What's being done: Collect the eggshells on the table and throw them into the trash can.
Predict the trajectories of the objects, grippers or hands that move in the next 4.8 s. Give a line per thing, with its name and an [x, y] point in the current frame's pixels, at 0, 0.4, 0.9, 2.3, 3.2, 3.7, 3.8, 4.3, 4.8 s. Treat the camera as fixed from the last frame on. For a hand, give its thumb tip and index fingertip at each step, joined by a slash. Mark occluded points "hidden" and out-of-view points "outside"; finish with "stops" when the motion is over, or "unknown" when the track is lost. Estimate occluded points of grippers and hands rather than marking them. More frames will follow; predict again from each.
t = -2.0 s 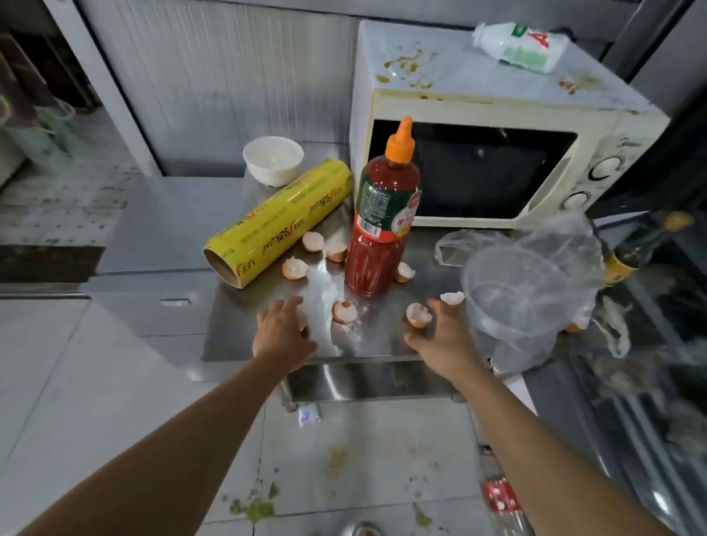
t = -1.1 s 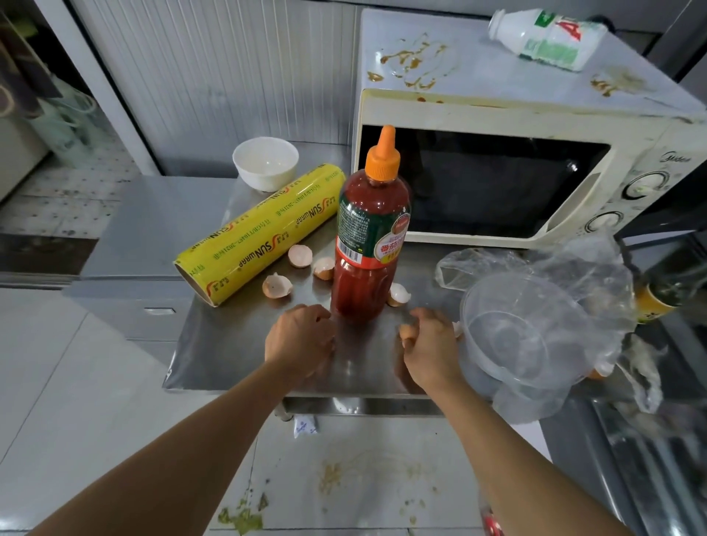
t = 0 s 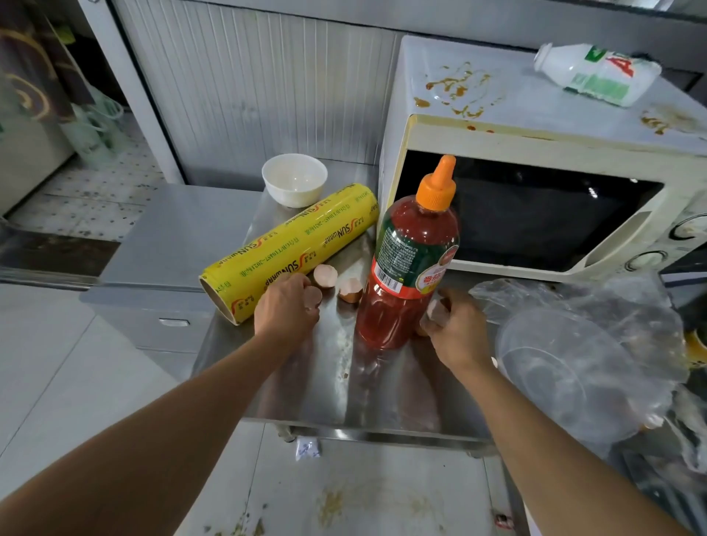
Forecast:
brown eggshell half: [350, 290] [350, 290] [352, 274] [328, 328] [303, 346] hidden hidden hidden hidden
brown eggshell half: [436, 313] [427, 325] hidden hidden hidden hidden hidden hidden hidden
brown eggshell half: [436, 320] [442, 317] [450, 314] hidden [314, 321] [274, 319] hidden hidden hidden
stack of nested eggshells: hidden hidden hidden hidden hidden [259, 326] [259, 321] [262, 304] [253, 302]
left hand: [313, 301]/[309, 285] [317, 312]/[308, 294] [360, 281]/[353, 256] [342, 338]/[336, 311] [307, 368]/[292, 331] [286, 350]/[272, 326] [284, 346]/[271, 320] [280, 328]/[262, 298] [267, 321]/[257, 291]
right hand: [421, 316]/[436, 291] [422, 332]/[415, 316] [452, 316]/[447, 290] [476, 354]/[457, 325] [302, 325]/[302, 286] [269, 317]/[266, 277] [268, 315]/[262, 274] [302, 280]/[300, 251] [310, 288]/[332, 258]

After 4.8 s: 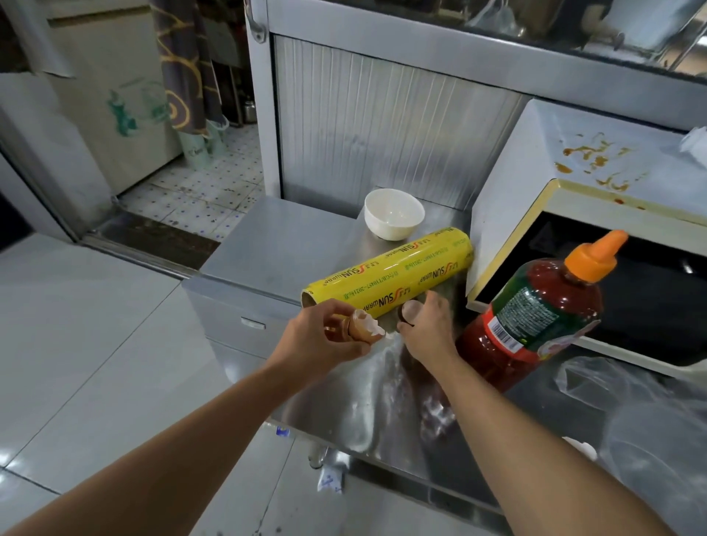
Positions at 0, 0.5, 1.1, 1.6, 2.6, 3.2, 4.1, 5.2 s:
brown eggshell half: [411, 312] [406, 333] [571, 432] [580, 428] [597, 421] outside outside hidden
brown eggshell half: [581, 448] [581, 448] hidden hidden hidden outside hidden hidden
stack of nested eggshells: [357, 327] [352, 344] [449, 402] [500, 424] [532, 433] outside outside outside
left hand: [368, 349]/[361, 317] [361, 370]/[357, 336] [459, 438]/[458, 396] [509, 453]/[508, 416] [542, 471]/[538, 424] outside outside outside
right hand: [397, 323]/[423, 297] [393, 339]/[409, 328] [567, 446]/[572, 426] [570, 435]/[564, 408] [608, 432]/[610, 415] outside outside outside

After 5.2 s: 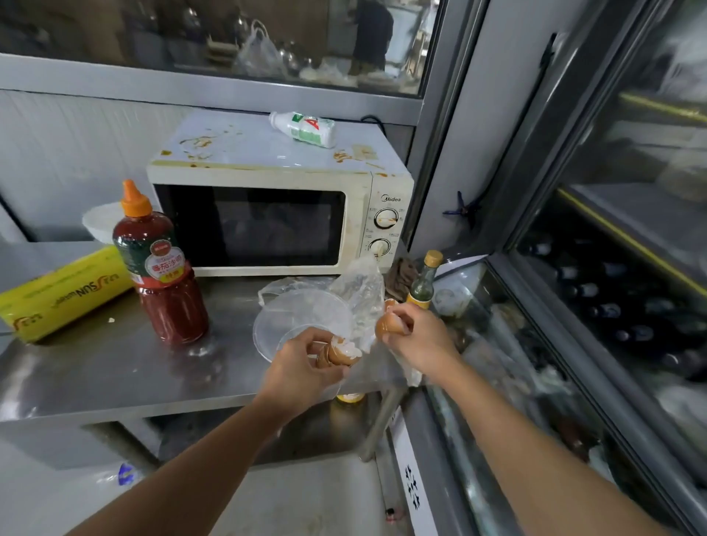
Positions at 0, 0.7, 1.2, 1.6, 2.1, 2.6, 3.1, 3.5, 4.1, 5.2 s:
brown eggshell half: [390, 326] [354, 304] [368, 306] [364, 295] [347, 284] [346, 284] [362, 284] [385, 272] hidden hidden
brown eggshell half: [391, 305] [391, 305] [391, 305] [391, 305] hidden hidden hidden [420, 244] [423, 259] hidden
stack of nested eggshells: [338, 351] [337, 318] [359, 312] [358, 302] [341, 291] [341, 291] [355, 292] [377, 280] [410, 272] outside
left hand: [351, 371]/[340, 344] [346, 338]/[334, 311] [369, 328]/[354, 305] [369, 314]/[351, 295] [352, 302]/[334, 282] [351, 303]/[334, 282] [368, 304]/[349, 282] [389, 296]/[370, 271] [421, 289]/[402, 264] outside/[613, 530]
right hand: [381, 333]/[382, 313] [357, 316]/[340, 278] [382, 321]/[367, 275] [417, 309]/[398, 296] [391, 307]/[388, 288] [387, 309]/[382, 295] [403, 315]/[396, 303] [417, 251]/[411, 238] [440, 257]/[410, 235] outside/[679, 522]

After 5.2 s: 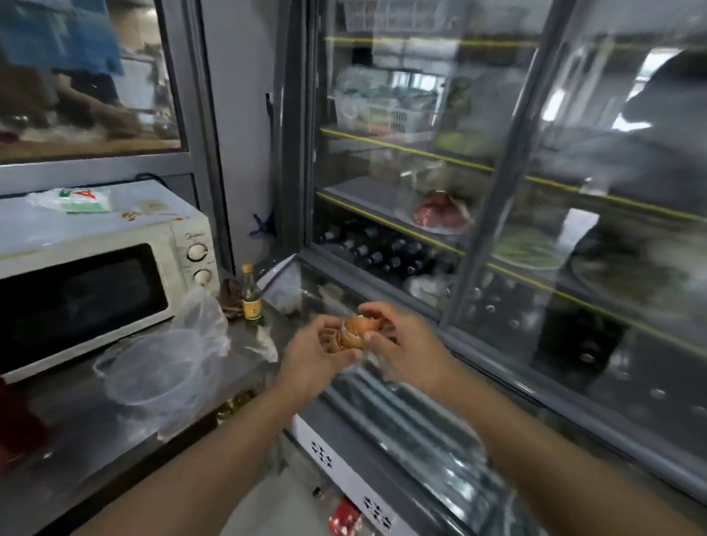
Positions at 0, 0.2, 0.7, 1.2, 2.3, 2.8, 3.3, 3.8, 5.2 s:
stack of nested eggshells: [351, 333] [413, 350] [616, 481] outside hidden hidden outside outside outside
left hand: [361, 355]/[349, 330] [433, 386]/[426, 356] outside unknown
right hand: [364, 331]/[356, 307] [445, 360]/[437, 333] outside unknown

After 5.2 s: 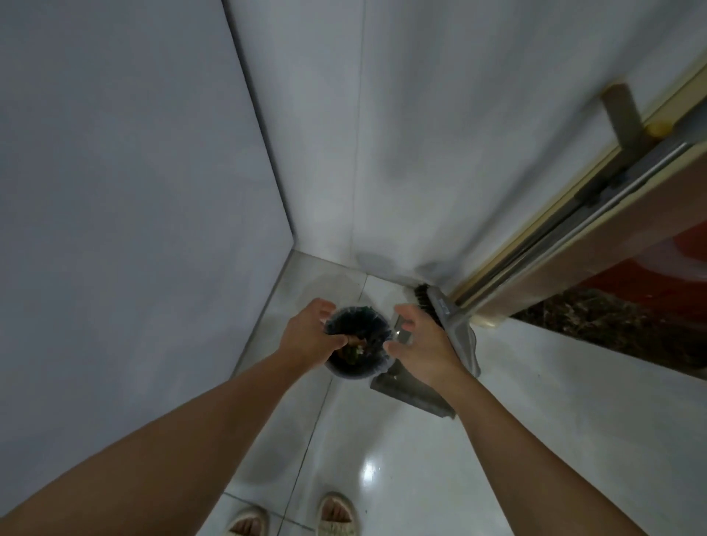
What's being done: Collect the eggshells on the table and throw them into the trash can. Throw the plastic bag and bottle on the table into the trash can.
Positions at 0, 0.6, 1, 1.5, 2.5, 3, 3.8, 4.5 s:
left hand: [346, 339]/[335, 310] [226, 338]/[201, 290] outside unknown
right hand: [382, 342]/[391, 308] [286, 332]/[303, 259] outside unknown

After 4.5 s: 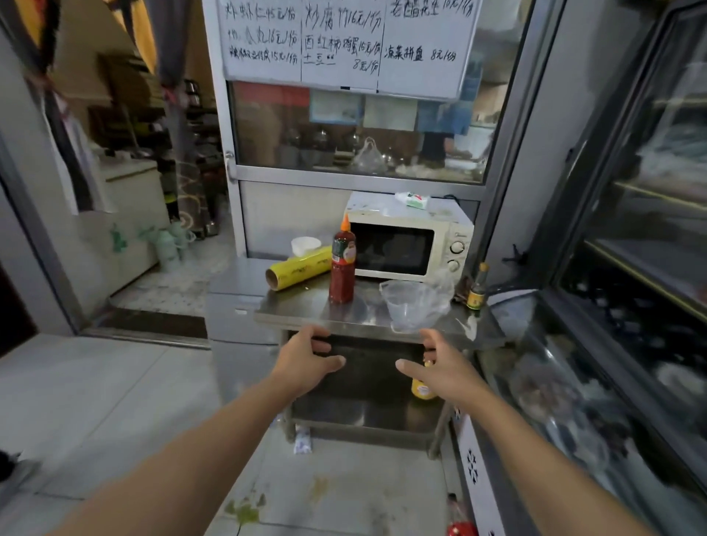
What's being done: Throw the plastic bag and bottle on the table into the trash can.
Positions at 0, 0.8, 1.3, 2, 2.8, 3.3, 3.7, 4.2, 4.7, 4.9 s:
clear plastic bowl: [410, 303] [410, 303] [410, 303] [409, 303] [371, 302] [368, 299] stops
left hand: [345, 358]/[330, 334] [357, 288]/[356, 277] [382, 287]/[381, 281] [385, 305]/[380, 302] [346, 299]/[341, 295] [356, 290]/[346, 281] [407, 289]/[403, 278] [443, 312]/[436, 287] [428, 298]/[434, 296] [424, 287]/[429, 285]
right hand: [394, 359]/[415, 327] [390, 293]/[407, 283] [416, 289]/[433, 282] [421, 294]/[438, 287] [396, 294]/[415, 289] [404, 294]/[424, 289] [439, 299]/[455, 295] [462, 319]/[480, 312] [464, 324]/[470, 316] [472, 316]/[471, 310]

